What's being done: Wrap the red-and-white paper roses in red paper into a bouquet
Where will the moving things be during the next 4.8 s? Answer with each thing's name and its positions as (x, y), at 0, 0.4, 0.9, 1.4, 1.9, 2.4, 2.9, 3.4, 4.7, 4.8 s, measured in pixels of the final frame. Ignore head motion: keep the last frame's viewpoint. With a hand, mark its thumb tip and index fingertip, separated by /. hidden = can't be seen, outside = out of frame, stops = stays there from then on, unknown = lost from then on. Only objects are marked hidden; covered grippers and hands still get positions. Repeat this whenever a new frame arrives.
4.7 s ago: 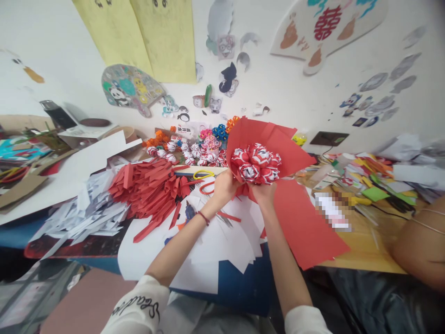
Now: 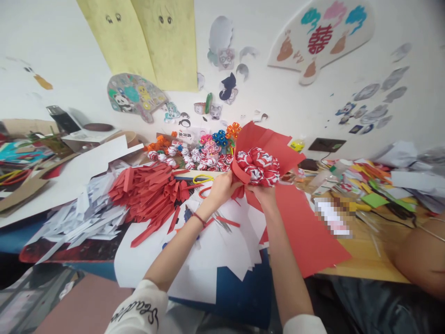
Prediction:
paper rose bouquet in red wrapping: (257, 167) (251, 167) (245, 164) (243, 164) (259, 166) (269, 168) (277, 167) (281, 167) (246, 162) (246, 161)
left hand: (240, 182)/(235, 180) (244, 187)/(236, 179) (246, 184)/(236, 176) (243, 182)/(238, 178) (248, 190)/(240, 188) (252, 192)/(245, 189) (253, 190)/(251, 182) (256, 190)/(248, 191) (245, 188)/(239, 195) (245, 189)/(240, 193)

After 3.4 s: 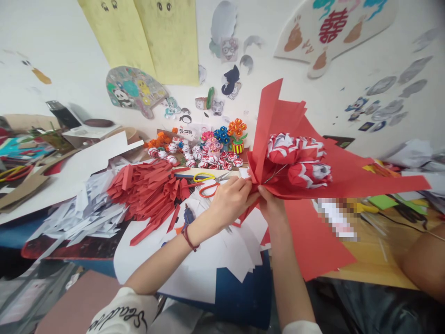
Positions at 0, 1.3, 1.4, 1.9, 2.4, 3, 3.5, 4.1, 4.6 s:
paper rose bouquet in red wrapping: (286, 167) (248, 161) (248, 161) (258, 168) (266, 172) (262, 162) (251, 150) (248, 152) (256, 156)
left hand: (259, 191)/(250, 192) (247, 189)/(241, 197) (247, 190)/(241, 194) (251, 197)/(239, 197) (247, 195)/(239, 197) (240, 182)/(239, 179) (237, 175)/(235, 169) (232, 174)/(232, 170) (234, 176)/(235, 175)
right hand: (256, 184)/(255, 170) (243, 202)/(251, 180) (243, 201)/(250, 183) (241, 204)/(245, 186) (244, 202)/(243, 194) (245, 177)/(239, 174) (237, 180)/(234, 167) (235, 178)/(232, 177) (227, 184)/(230, 179)

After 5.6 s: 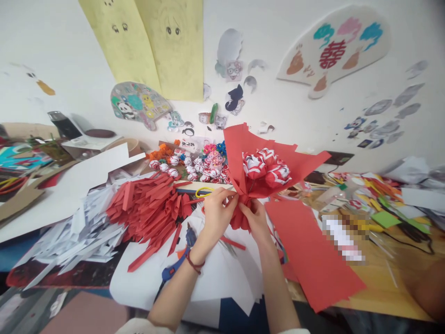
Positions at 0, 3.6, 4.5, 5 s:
paper rose bouquet in red wrapping: (259, 176) hidden (333, 249) (331, 241)
left hand: (234, 196)/(239, 198) (225, 228)/(223, 229) (224, 231)/(223, 233) (236, 216)/(237, 219)

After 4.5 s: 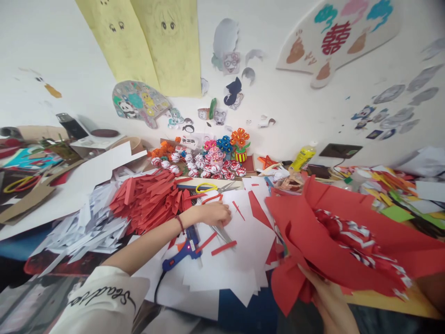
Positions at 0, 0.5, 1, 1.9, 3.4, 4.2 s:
paper rose bouquet in red wrapping: (334, 243) (331, 234) (330, 233) (328, 232) (260, 193) (253, 192)
left hand: (223, 225)/(222, 227) (234, 210)/(236, 213) (236, 210)/(235, 214) (239, 217)/(235, 220) (227, 197)/(227, 202) (232, 201)/(231, 203)
right hand: (296, 262)/(303, 251) (292, 251)/(294, 245) unknown

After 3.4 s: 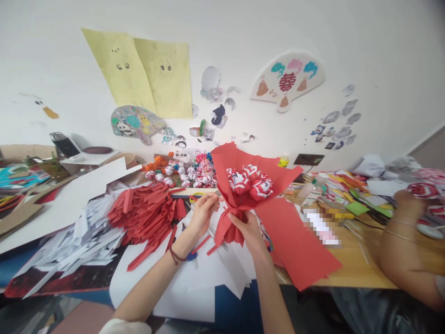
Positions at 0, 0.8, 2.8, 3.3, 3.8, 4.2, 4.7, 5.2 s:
paper rose bouquet in red wrapping: (243, 192) (238, 193) (236, 218) (239, 218) (241, 216) (240, 216) stops
left hand: (218, 197)/(218, 201) (222, 201)/(221, 203) (231, 232)/(219, 228) (230, 238)/(227, 225) (232, 237)/(229, 223) (232, 237)/(232, 225) (233, 239)/(235, 224) (239, 230)/(238, 228)
right hand: (230, 213)/(231, 210) (228, 210)/(229, 201) (241, 228)/(253, 222) (242, 231)/(250, 220) (248, 232)/(247, 223) (248, 229)/(249, 230) (244, 227)/(242, 228) (245, 229)/(240, 228)

